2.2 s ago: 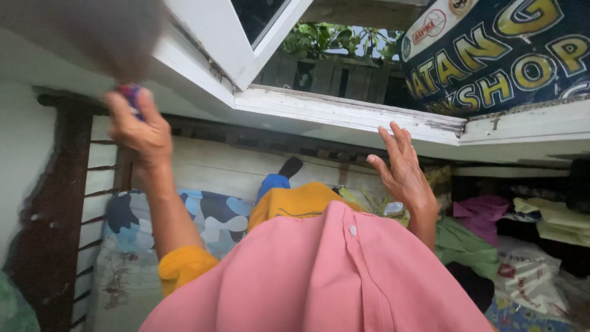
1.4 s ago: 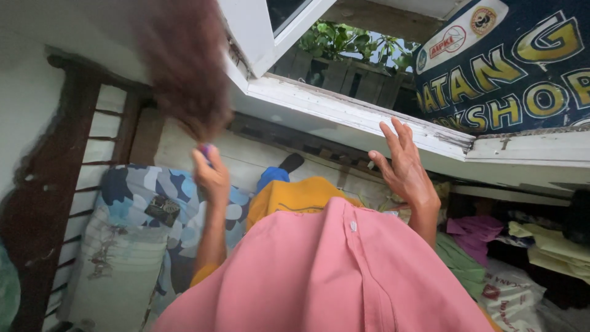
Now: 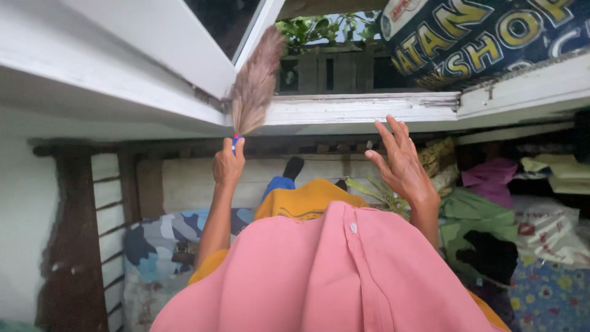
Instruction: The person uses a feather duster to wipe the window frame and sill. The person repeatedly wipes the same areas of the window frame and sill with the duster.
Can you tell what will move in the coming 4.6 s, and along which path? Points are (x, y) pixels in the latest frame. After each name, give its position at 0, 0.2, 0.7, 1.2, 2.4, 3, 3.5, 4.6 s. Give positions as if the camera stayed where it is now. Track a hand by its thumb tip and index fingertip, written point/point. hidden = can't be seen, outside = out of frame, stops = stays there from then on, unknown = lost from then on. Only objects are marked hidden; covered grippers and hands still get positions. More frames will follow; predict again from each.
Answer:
brown feather duster: (254, 85) (256, 44) outside outside (377, 90) (399, 79) (458, 51) (322, 79)
left hand: (240, 139)/(234, 145) (247, 102)/(240, 107) (272, 42)/(260, 48) (281, 9)/(270, 16) (324, 105)/(313, 105) (343, 103)/(330, 103) (423, 81)/(413, 86) (288, 119)/(277, 122)
right hand: (366, 153)/(375, 123) (376, 157)/(387, 128) (399, 155)/(418, 129) (398, 166)/(420, 146) (397, 182)/(421, 166) (401, 184)/(427, 170) (406, 182)/(431, 167) (400, 163)/(419, 138)

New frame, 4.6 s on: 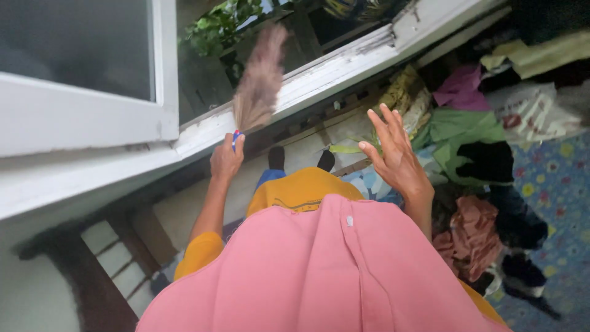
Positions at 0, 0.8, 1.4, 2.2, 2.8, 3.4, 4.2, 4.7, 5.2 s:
brown feather duster: (259, 83) (200, 130) (224, 159) (212, 196) (81, 244) (158, 173) (118, 85) (188, 25) outside
left hand: (243, 137)/(235, 143) (224, 190)/(223, 196) (238, 229)/(242, 235) (252, 246)/(253, 251) (165, 274)/(175, 274) (199, 253)/(203, 262) (150, 149)/(150, 157) (199, 88)/(193, 100) outside
right hand: (362, 145)/(370, 112) (342, 160)/(338, 127) (323, 165)/(313, 132) (301, 167)/(286, 135) (300, 163)/(284, 132) (290, 164)/(273, 133) (332, 150)/(327, 116) (357, 129)/(362, 94) (369, 134)/(381, 103)

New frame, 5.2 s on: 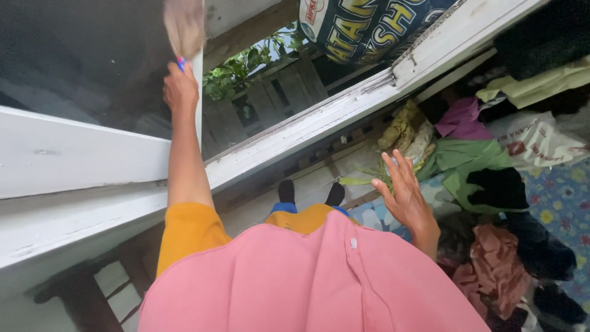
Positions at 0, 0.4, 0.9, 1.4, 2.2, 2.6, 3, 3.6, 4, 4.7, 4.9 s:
brown feather duster: (184, 28) (206, 56) (218, 137) (193, 182) (227, 253) (257, 209) (301, 169) (294, 125) (318, 111) (317, 99) (314, 106)
left hand: (187, 63)/(173, 64) (202, 97)/(196, 106) (213, 181)/(210, 187) (200, 251)/(200, 255) (262, 305)/(263, 311) (264, 279)/(264, 285) (279, 234)/(276, 238) (285, 182)/(279, 187) (295, 171)/(289, 176) (290, 160)/(284, 165) (289, 149)/(285, 158)
right hand: (375, 185)/(383, 157) (362, 185)/(369, 157) (359, 203)/(359, 173) (350, 221)/(344, 192) (341, 237)/(329, 205) (349, 230)/(340, 200) (368, 214)/(365, 183) (369, 212)/(375, 184) (364, 224)/(375, 197) (363, 228)/(379, 204) (365, 229)/(382, 204)

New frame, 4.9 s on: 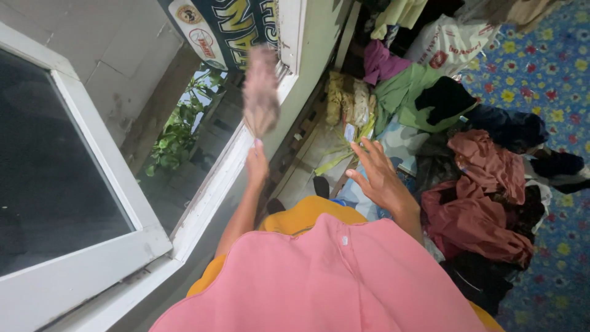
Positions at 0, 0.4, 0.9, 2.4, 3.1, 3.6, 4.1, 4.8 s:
brown feather duster: (261, 92) (275, 27) (268, 85) (251, 98) (243, 115) (247, 138) (221, 187) (229, 211)
left hand: (259, 141)/(262, 151) (276, 73)/(288, 80) (269, 139)/(278, 148) (255, 155)/(253, 164) (248, 165)/(244, 173) (244, 201)/(240, 211) (236, 243)/(237, 250) (260, 260)/(264, 266)
right hand: (349, 173)/(353, 143) (352, 173)/(357, 145) (355, 170)/(359, 142) (349, 169)/(352, 141) (346, 166)/(347, 135) (330, 157)/(325, 122) (308, 173)/(292, 143) (282, 202)/(261, 175)

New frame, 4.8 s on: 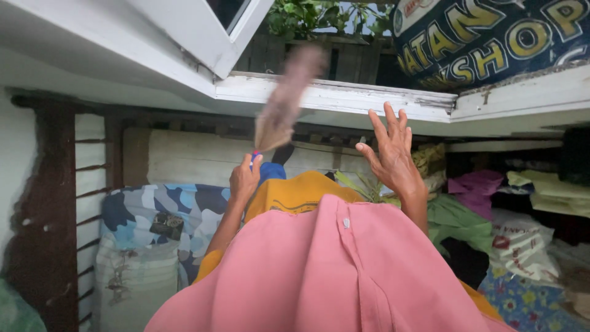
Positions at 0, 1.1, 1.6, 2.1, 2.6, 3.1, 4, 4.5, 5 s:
brown feather duster: (286, 101) (196, 102) (183, 66) (224, 56) outside outside outside outside (197, 29)
left hand: (259, 155)/(254, 162) (223, 172)/(220, 178) (185, 144)/(183, 157) (210, 116)/(200, 124) outside/(193, 5) outside outside (220, 19)/(211, 28) (173, 103)/(167, 109)
right hand: (357, 145)/(370, 113) (330, 125)/(335, 89) (319, 124)/(323, 88) (335, 126)/(346, 93) (352, 120)/(369, 88) (375, 109)/(399, 83) (371, 104)/(393, 79) (366, 125)/(385, 96) (346, 136)/(358, 104)

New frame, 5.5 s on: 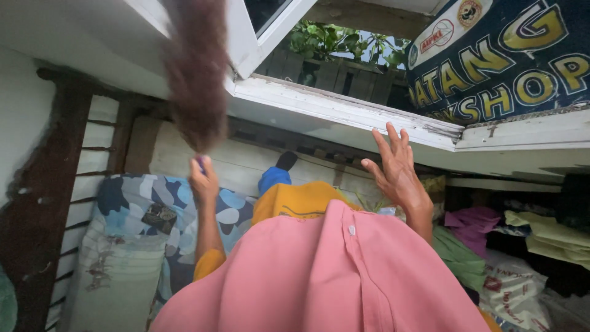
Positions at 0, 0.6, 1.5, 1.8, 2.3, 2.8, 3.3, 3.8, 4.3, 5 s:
brown feather duster: (197, 78) (277, 137) (357, 101) (371, 73) (377, 79) (394, 63) (389, 81) (485, 40) (432, 33) (398, 51)
left hand: (206, 159)/(205, 166) (254, 189)/(248, 195) (302, 125)/(290, 127) (308, 104)/(296, 104) (322, 86)/(310, 84) (340, 77)/(330, 77) (336, 83)/(325, 82) (449, 46)/(437, 64) (384, 58)/(371, 71) (343, 52)/(327, 50)
right hand: (362, 162)/(372, 131) (366, 163)/(377, 132) (401, 159)/(424, 135) (387, 148)/(412, 128) (367, 150)/(396, 137) (365, 161)/(393, 152) (367, 161)/(397, 151) (369, 164)/(395, 156) (371, 162)/(400, 153) (368, 153)/(397, 143)

